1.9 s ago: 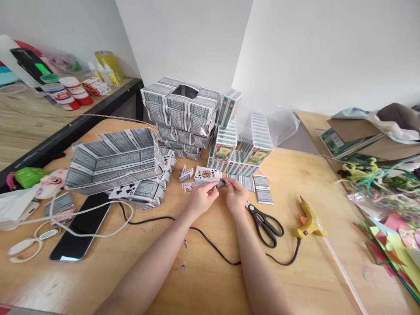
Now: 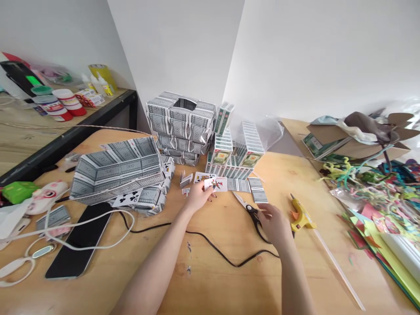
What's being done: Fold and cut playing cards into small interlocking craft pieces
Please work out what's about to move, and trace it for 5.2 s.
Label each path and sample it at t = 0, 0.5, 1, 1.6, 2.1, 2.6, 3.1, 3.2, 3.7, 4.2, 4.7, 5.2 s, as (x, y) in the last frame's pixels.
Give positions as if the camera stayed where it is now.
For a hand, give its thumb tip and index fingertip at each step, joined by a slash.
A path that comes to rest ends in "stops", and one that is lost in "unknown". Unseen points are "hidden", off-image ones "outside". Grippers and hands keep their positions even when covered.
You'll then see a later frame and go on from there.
black-handled scissors: (253, 214) (252, 223) (231, 234) (221, 217) (221, 215) (221, 213) (222, 212) (222, 212) (223, 213) stops
left hand: (214, 188)/(216, 185) (213, 184)/(213, 184) (202, 181)/(205, 188) (205, 183)/(206, 190) (207, 183)/(208, 189) (207, 184)/(204, 192) (209, 184)/(205, 192) (209, 184)/(205, 192) (209, 184)/(205, 192) (210, 184)/(209, 190) (210, 184)/(209, 190) (211, 184)/(213, 189)
right hand: (257, 211)/(255, 207) (261, 236)/(263, 231) (231, 248)/(228, 231) (222, 226)/(215, 222) (222, 223)/(214, 218) (222, 220)/(214, 217) (223, 218)/(215, 216) stops

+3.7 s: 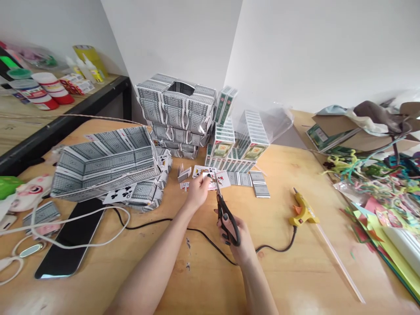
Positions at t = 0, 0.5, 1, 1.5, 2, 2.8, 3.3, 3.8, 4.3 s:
joker playing card: (217, 180) (217, 180) (218, 180) (218, 180) (219, 181) (217, 183) (216, 183) (214, 178) (209, 177)
black-handled scissors: (224, 211) (224, 211) (225, 211) (227, 212) (228, 211) (228, 212) (244, 213) (259, 216) (259, 216)
left hand: (209, 178)/(204, 187) (210, 178)/(208, 185) (209, 178)/(208, 185) (210, 179)/(213, 184) (214, 178)/(222, 172) (215, 179)/(222, 173) (217, 180)/(222, 175) (214, 178)/(218, 175) (211, 178)/(211, 175)
right hand: (223, 216)/(216, 213) (224, 216)/(217, 213) (224, 217)/(217, 214) (224, 217)/(217, 213) (224, 215)/(219, 213) (223, 216)/(218, 214) (254, 226)/(251, 211) (225, 185)/(223, 186) (215, 180)/(214, 184)

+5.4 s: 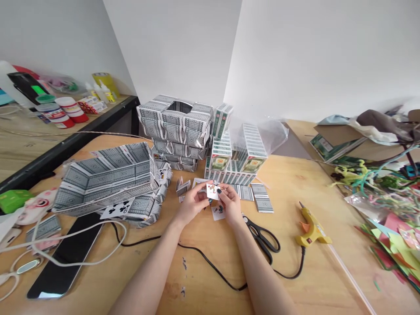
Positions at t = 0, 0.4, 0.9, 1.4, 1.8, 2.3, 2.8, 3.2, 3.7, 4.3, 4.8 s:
left hand: (211, 201)/(213, 181) (210, 197)/(210, 181) (209, 191)/(208, 184) stops
right hand: (221, 191)/(219, 189) (218, 192)/(217, 188) (213, 197)/(216, 189) (220, 190)/(219, 191) (217, 192)/(217, 191) (212, 194)/(210, 192) (209, 194)/(206, 200) (209, 195)/(207, 202) stops

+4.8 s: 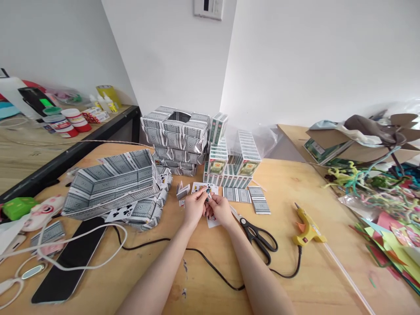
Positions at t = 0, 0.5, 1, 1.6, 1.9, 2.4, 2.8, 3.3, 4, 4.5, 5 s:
right hand: (206, 197)/(208, 206) (208, 200)/(206, 204) (206, 198)/(205, 202) (206, 199)/(208, 208) (207, 197)/(209, 207) (206, 200)/(209, 209) (207, 202)/(205, 204) (205, 201)/(202, 202) (207, 199)/(204, 191) (208, 197)/(209, 203) (208, 198)/(207, 203)

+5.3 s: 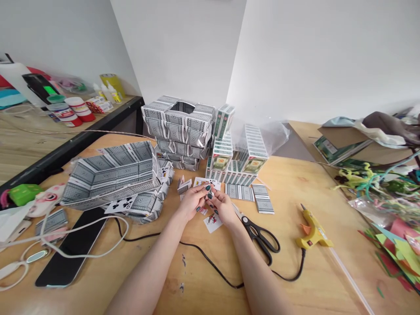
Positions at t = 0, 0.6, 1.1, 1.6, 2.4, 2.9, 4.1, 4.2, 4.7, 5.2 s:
left hand: (210, 189)/(214, 188) (210, 186)/(212, 184) (209, 191)/(211, 186) (209, 193)/(212, 190) (205, 193)/(207, 194) (204, 191)/(205, 190) (205, 185)/(203, 193) (205, 185)/(202, 193) (209, 188)/(207, 191) (205, 185)/(204, 194)

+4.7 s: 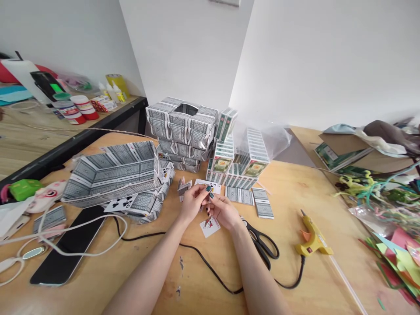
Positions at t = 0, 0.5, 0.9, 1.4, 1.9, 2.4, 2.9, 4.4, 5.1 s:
joker playing card: (211, 192) (212, 190) (211, 190) (211, 191) (212, 190) (208, 187) (204, 184) (209, 191) (208, 191)
black-handled scissors: (257, 239) (257, 239) (257, 239) (250, 235) (240, 250) (228, 249) (216, 236) (216, 222) (216, 221)
left hand: (209, 190)/(207, 193) (205, 187)/(204, 196) (207, 190)/(206, 197) (208, 191)/(204, 201) (206, 190)/(202, 200) (204, 187)/(202, 197) (200, 185)/(202, 192) (208, 191)/(207, 201) (207, 190)/(205, 201)
right hand: (212, 197)/(207, 200) (215, 192)/(211, 200) (219, 192)/(216, 199) (259, 243)/(258, 237) (245, 253)/(245, 260) (234, 255)/(225, 262) (220, 246)/(215, 255) (220, 231)/(214, 236) (220, 230)/(215, 234)

